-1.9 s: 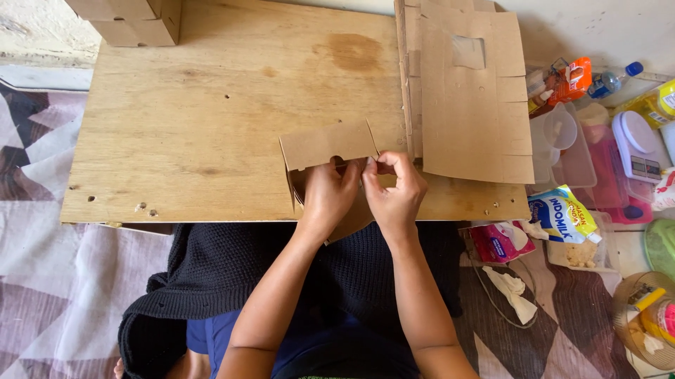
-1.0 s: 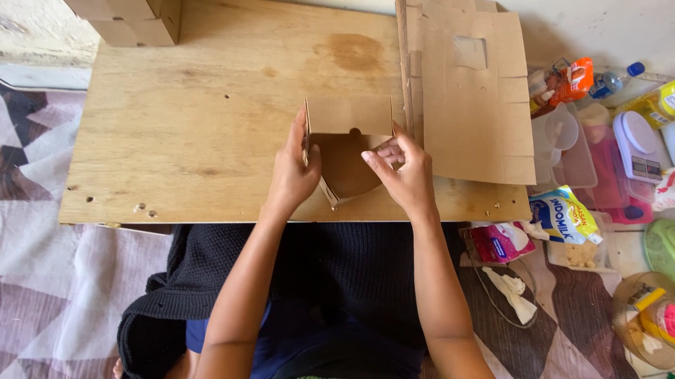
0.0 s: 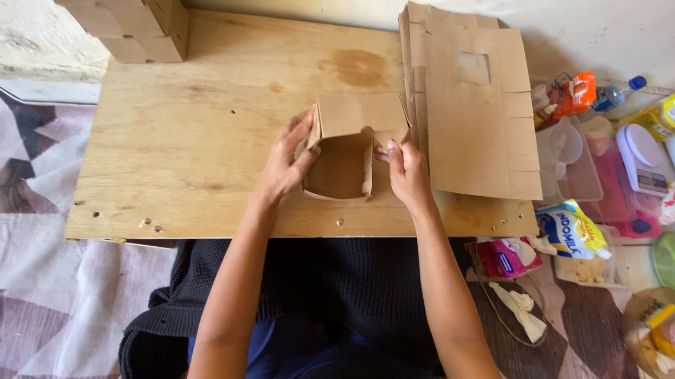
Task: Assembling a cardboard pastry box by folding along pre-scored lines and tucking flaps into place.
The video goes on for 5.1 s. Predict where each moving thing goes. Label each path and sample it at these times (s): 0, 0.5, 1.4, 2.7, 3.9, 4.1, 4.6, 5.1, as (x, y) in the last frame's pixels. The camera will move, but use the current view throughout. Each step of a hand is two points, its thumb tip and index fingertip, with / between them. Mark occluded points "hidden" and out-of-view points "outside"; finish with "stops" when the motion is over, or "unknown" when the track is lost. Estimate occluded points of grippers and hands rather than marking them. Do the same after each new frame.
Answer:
small brown windowed pastry box: (348, 145) (348, 161) (341, 169) (342, 156) (344, 167) stops
left hand: (319, 148)/(319, 112) (296, 147)/(319, 119) (291, 167)/(313, 142) (340, 160)/(340, 128) (337, 132)/(328, 129) (336, 132)/(327, 128) (335, 137)/(332, 132) (323, 129)/(331, 125)
right hand: (391, 144)/(384, 135) (395, 155)/(383, 135) (390, 172)/(372, 150) (343, 158)/(344, 130) (361, 136)/(360, 127) (360, 137)/(360, 127) (346, 136)/(352, 134) (369, 129)/(369, 114)

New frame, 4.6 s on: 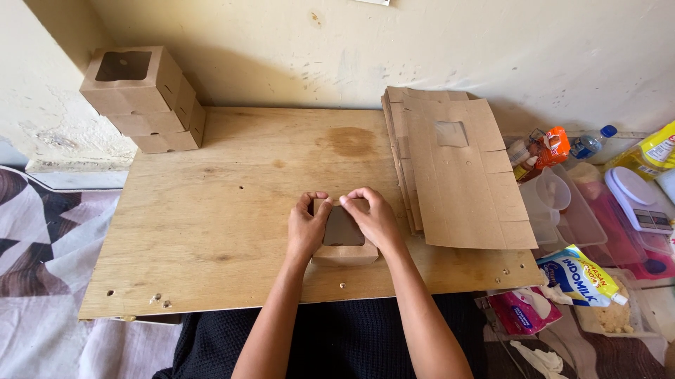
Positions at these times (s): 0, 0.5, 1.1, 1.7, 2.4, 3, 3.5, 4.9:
small brown windowed pastry box: (344, 233) (341, 231) (331, 231) (296, 207) (240, 122) (236, 118) (231, 118) (228, 114)
left hand: (331, 204)/(328, 200) (318, 199)/(326, 194) (299, 197)/(306, 183) (282, 261)/(273, 234) (232, 157)/(220, 134) (228, 154)/(213, 137) (231, 161)/(214, 142) (440, 255)/(446, 227)
right hand: (340, 203)/(346, 200) (360, 195)/(359, 182) (356, 228)/(370, 199) (330, 240)/(337, 208) (262, 157)/(271, 126) (257, 149)/(265, 119) (260, 151)/(262, 124) (464, 257)/(466, 219)

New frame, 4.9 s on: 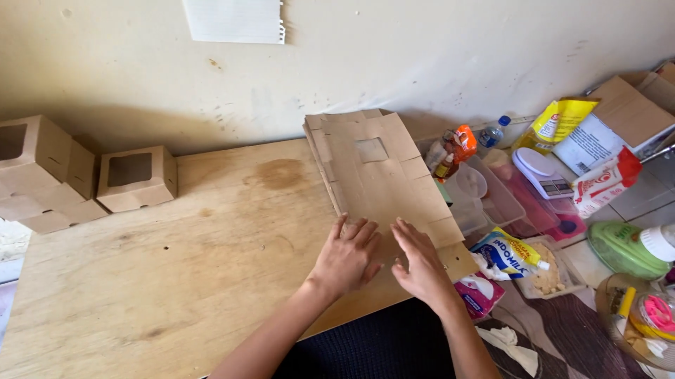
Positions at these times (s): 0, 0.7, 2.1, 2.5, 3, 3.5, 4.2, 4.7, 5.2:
flat windowed cardboard box blank: (388, 186) (382, 188) (268, 226) (259, 219) (258, 219) (256, 220) (253, 218) (255, 219) (266, 211)
left hand: (377, 264)/(376, 236) (368, 250)/(369, 253) (270, 318)/(266, 281) (257, 309)/(250, 275) (263, 299)/(266, 292) (259, 275)/(263, 267) (263, 281)/(267, 274) (270, 279)/(255, 263) (277, 274)/(257, 252)
right hand: (399, 260)/(392, 225) (391, 261)/(387, 243) (310, 291)/(301, 295) (299, 306)/(295, 284) (300, 283)/(285, 280) (285, 277)/(275, 256) (282, 272)/(280, 270) (285, 292)/(285, 271) (285, 294)/(288, 262)

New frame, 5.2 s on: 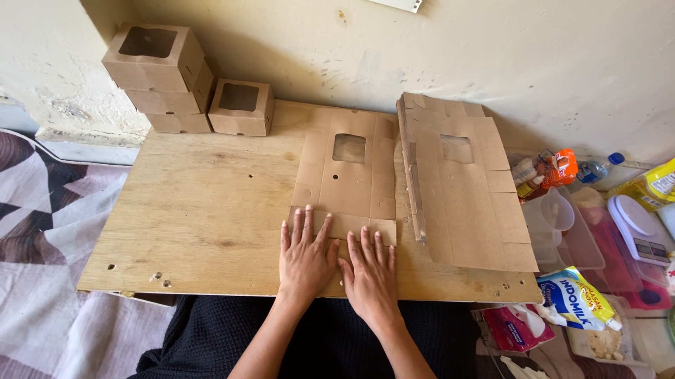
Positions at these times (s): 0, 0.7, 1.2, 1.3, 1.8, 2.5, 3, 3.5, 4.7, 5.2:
flat windowed cardboard box blank: (346, 181) (343, 182) (344, 183) (344, 183) (344, 183) (344, 183) (343, 183) (343, 183) (343, 184) (334, 190)
left hand: (338, 242)/(326, 215) (336, 237)/(326, 219) (335, 239)/(326, 214) (334, 239)/(325, 214) (338, 239)/(326, 213) (329, 236)/(325, 213) (330, 237)/(325, 213) (331, 237)/(325, 213) (319, 235)/(316, 207) (281, 245)/(305, 225)
right hand: (341, 263)/(352, 235) (341, 232)/(351, 228) (342, 232)/(346, 223) (347, 233)/(347, 223) (349, 235)/(346, 222) (355, 238)/(346, 221) (345, 234)/(345, 221) (343, 234)/(345, 222) (348, 246)/(362, 213) (366, 263)/(366, 265)

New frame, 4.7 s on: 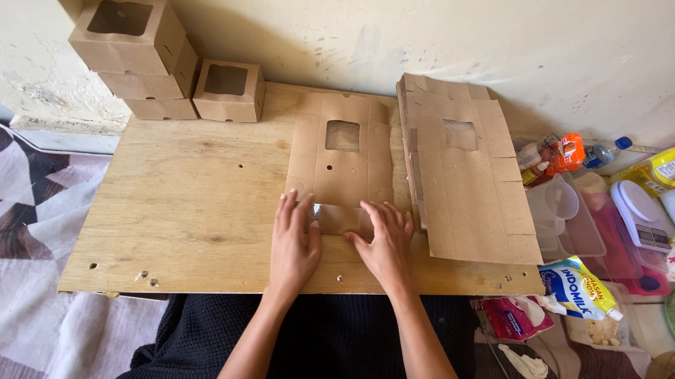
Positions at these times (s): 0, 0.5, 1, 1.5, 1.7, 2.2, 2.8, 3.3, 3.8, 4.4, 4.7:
flat windowed cardboard box blank: (341, 172) (331, 178) (332, 196) (335, 203) (334, 207) (341, 189) (334, 176) (333, 172) stops
left hand: (315, 226)/(312, 196) (275, 236)/(300, 216) (285, 254)/(297, 239) (294, 255)/(309, 230) (298, 269)/(305, 230) (301, 211)/(302, 215) (300, 202)/(279, 157) (300, 201)/(297, 166) (324, 231)/(326, 212) (323, 225)/(324, 211) (329, 225)/(321, 210)
right hand: (346, 236)/(360, 202) (365, 255)/(364, 258) (372, 254)/(382, 218) (370, 253)/(362, 238) (374, 257)/(361, 239) (363, 214)/(381, 232) (365, 205)/(378, 180) (324, 227)/(327, 210) (328, 226)/(328, 213) (333, 224)/(333, 210) (331, 225)/(335, 212)

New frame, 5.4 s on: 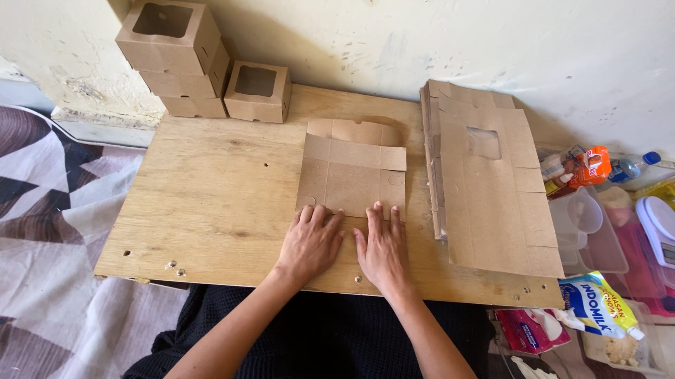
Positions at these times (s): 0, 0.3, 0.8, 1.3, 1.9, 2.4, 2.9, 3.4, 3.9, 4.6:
flat windowed cardboard box blank: (353, 177) (355, 175) (355, 173) (353, 174) (355, 173) (363, 164) (306, 176) (328, 196) (380, 140) (348, 172)
left hand: (342, 235)/(342, 215) (341, 232)/(338, 213) (345, 233)/(344, 212) (345, 233)/(345, 213) (337, 223)/(338, 213) (310, 182)/(306, 173) (282, 179)/(283, 177) (312, 200)/(321, 192) (297, 201)/(298, 181) (327, 253)/(339, 240)
right hand: (356, 230)/(366, 213) (356, 230)/(369, 214) (358, 230)/(357, 215) (355, 228)/(359, 214) (371, 231)/(376, 210) (399, 212)/(429, 185) (397, 201)/(456, 166) (413, 175)/(447, 117) (436, 199)/(419, 191) (367, 254)/(356, 242)

